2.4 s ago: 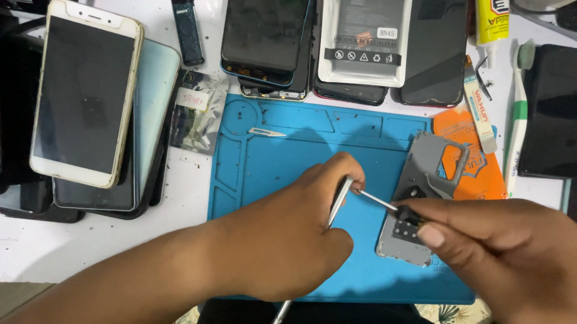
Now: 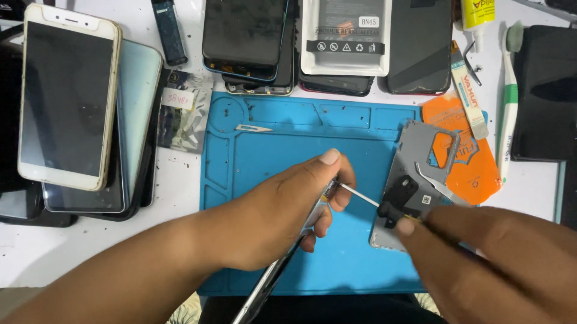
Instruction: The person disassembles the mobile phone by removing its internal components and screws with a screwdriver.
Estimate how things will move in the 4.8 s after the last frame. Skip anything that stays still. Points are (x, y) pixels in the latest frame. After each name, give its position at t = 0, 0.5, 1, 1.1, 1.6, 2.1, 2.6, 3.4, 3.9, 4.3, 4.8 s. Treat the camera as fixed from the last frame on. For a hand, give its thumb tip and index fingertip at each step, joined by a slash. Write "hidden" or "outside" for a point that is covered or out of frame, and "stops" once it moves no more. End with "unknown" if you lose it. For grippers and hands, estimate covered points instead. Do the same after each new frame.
opened smartphone with exposed battery: (287, 256) (286, 258) (315, 259) (318, 257) (321, 262) stops
black and yellow screwdriver: hidden hidden (436, 220) (423, 219) (432, 216) (432, 211) (429, 211) (437, 203) (444, 229) (439, 225) (404, 211)
left hand: (331, 154)/(344, 201) (333, 152)/(358, 199) (340, 152)/(388, 190) (337, 156)/(384, 188) (339, 162)/(386, 195) (337, 161)/(386, 194) (335, 158)/(387, 192) (331, 153)/(387, 202) (336, 161)/(386, 203) (338, 162)/(387, 201) (345, 174)/(383, 215)

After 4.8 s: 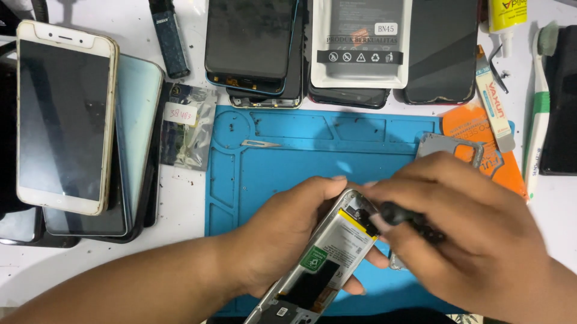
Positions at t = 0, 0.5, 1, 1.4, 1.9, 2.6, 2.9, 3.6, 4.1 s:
opened smartphone with exposed battery: (317, 268) (318, 276) (338, 286) (342, 286) (338, 288) (335, 262) (334, 261) (319, 263) (318, 269)
black and yellow screwdriver: (404, 219) (395, 236) (398, 233) (399, 228) (390, 220) (444, 193) (450, 196) (475, 207) (492, 176)
left hand: (344, 178)/(384, 220) (365, 202)/(389, 233) (376, 220)/(398, 249) (377, 225)/(388, 256) (369, 202)/(388, 250) (350, 169)/(394, 193) (346, 163)/(395, 189) (328, 161)/(393, 188) (317, 161)/(404, 194)
right hand: (392, 205)/(367, 186) (392, 233)/(373, 213) (385, 237)/(391, 228) (385, 237)/(392, 220) (379, 223)/(387, 207) (453, 205)/(449, 186) (521, 154)/(493, 154) (555, 105)/(532, 132) (555, 99)/(520, 120)

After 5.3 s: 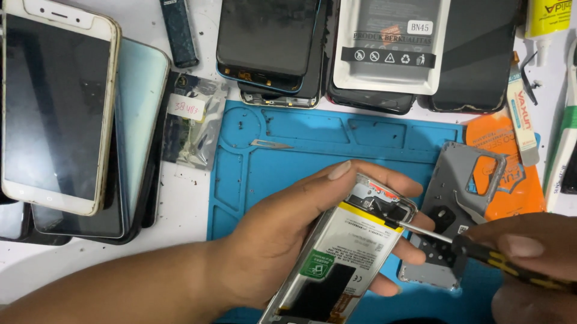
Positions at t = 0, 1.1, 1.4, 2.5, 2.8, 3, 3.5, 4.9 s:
opened smartphone with exposed battery: (334, 268) (329, 261) (323, 254) (332, 269) (335, 273) (335, 274) (327, 267) (335, 263)
black and yellow screwdriver: (494, 257) (477, 237) (420, 209) (446, 234) (430, 229) (430, 231) (428, 223) (488, 235)
left hand: (351, 165)/(415, 188) (353, 169)/(402, 179) (345, 158)/(391, 175) (360, 235)/(391, 192) (357, 240)/(392, 194) (359, 240)/(394, 196) (356, 241)/(394, 196) (366, 233)/(397, 199)
right hand: (484, 230)/(468, 269) (526, 238)/(490, 205) (486, 232)/(437, 223) (459, 248)/(441, 215) (443, 258)/(443, 234) (455, 284)/(444, 231) (438, 276)/(440, 216) (550, 233)/outside

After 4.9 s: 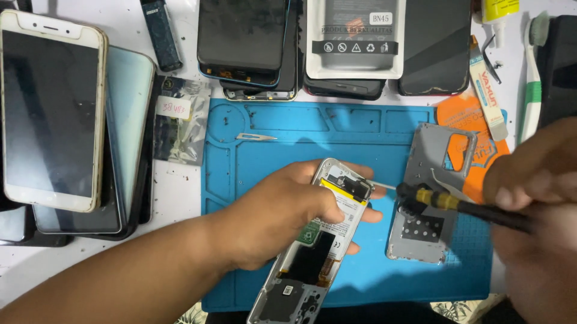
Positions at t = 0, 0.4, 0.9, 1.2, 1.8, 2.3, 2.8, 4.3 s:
opened smartphone with exposed battery: (316, 243) (321, 248) (341, 259) (347, 258) (347, 256) (340, 254) stops
black and yellow screwdriver: (455, 204) (446, 214) (453, 217) (451, 215) (432, 213) (421, 213) (423, 216) (431, 213)
left hand: (340, 210)/(372, 180) (358, 189)/(343, 202) (355, 208)/(340, 200) (352, 217)/(346, 182) (340, 226)/(336, 169) (336, 219)/(334, 172) (339, 223)/(336, 175) (340, 220)/(334, 184)
right hand: (511, 197)/(536, 192) (428, 231)/(460, 199) (448, 243)/(471, 195) (450, 240)/(472, 194) (433, 240)/(436, 194) (406, 260)/(446, 229) (429, 237)/(433, 203) (434, 218)/(416, 198)

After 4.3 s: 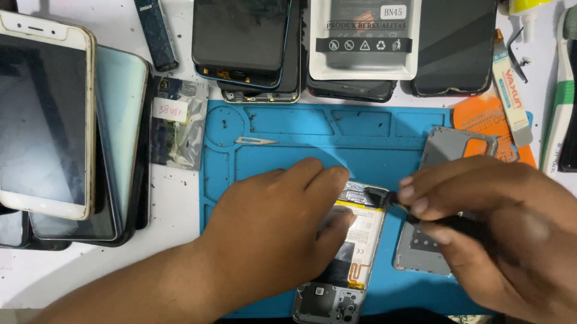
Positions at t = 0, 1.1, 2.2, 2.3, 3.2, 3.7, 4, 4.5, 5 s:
black and yellow screwdriver: (442, 219) (503, 149) (510, 138) (515, 137) (514, 137) (518, 136) (516, 136) (520, 131) (517, 130)
left hand: (343, 221)/(338, 183) (292, 198)/(327, 205) (335, 183)/(352, 195) (326, 180)/(351, 186) (346, 171)/(355, 202) (335, 171)/(354, 198) (323, 184)/(348, 194) (299, 182)/(344, 188) (337, 171)/(355, 179)
right hand: (444, 225)/(426, 202) (543, 144)/(522, 110) (517, 135)/outside (522, 137)/outside (509, 148)/outside (507, 147)/outside (507, 146)/outside (516, 138)/outside (513, 140)/outside

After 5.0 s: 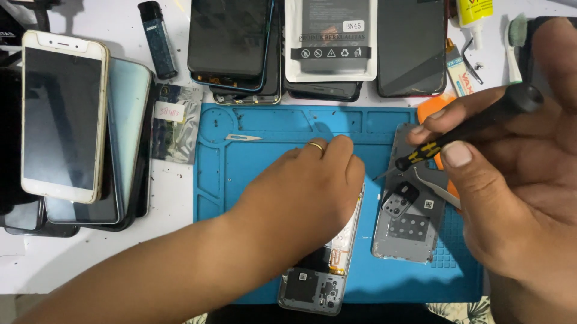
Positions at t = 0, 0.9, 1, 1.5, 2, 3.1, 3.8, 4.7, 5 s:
black and yellow screwdriver: (456, 135) (456, 132) (457, 132) (456, 131) (459, 127) (463, 130) (413, 181) (517, 149) (443, 182)
left hand: (319, 177)/(335, 184) (319, 183)/(335, 185) (315, 184)/(337, 180) (315, 175)/(333, 176) (311, 183)/(332, 192) (301, 179)/(325, 176) (365, 173)/(343, 141) (341, 243)/(329, 188) (341, 238)/(326, 181)
right hand: (453, 143)/(539, 35) (453, 141)/(540, 32) (453, 139)/(539, 32) (453, 141)/(543, 30) (456, 138)/(541, 23) (459, 139)/(542, 31) (372, 184)/(379, 166) (521, 126)/(498, 113) (420, 185)/(407, 176)

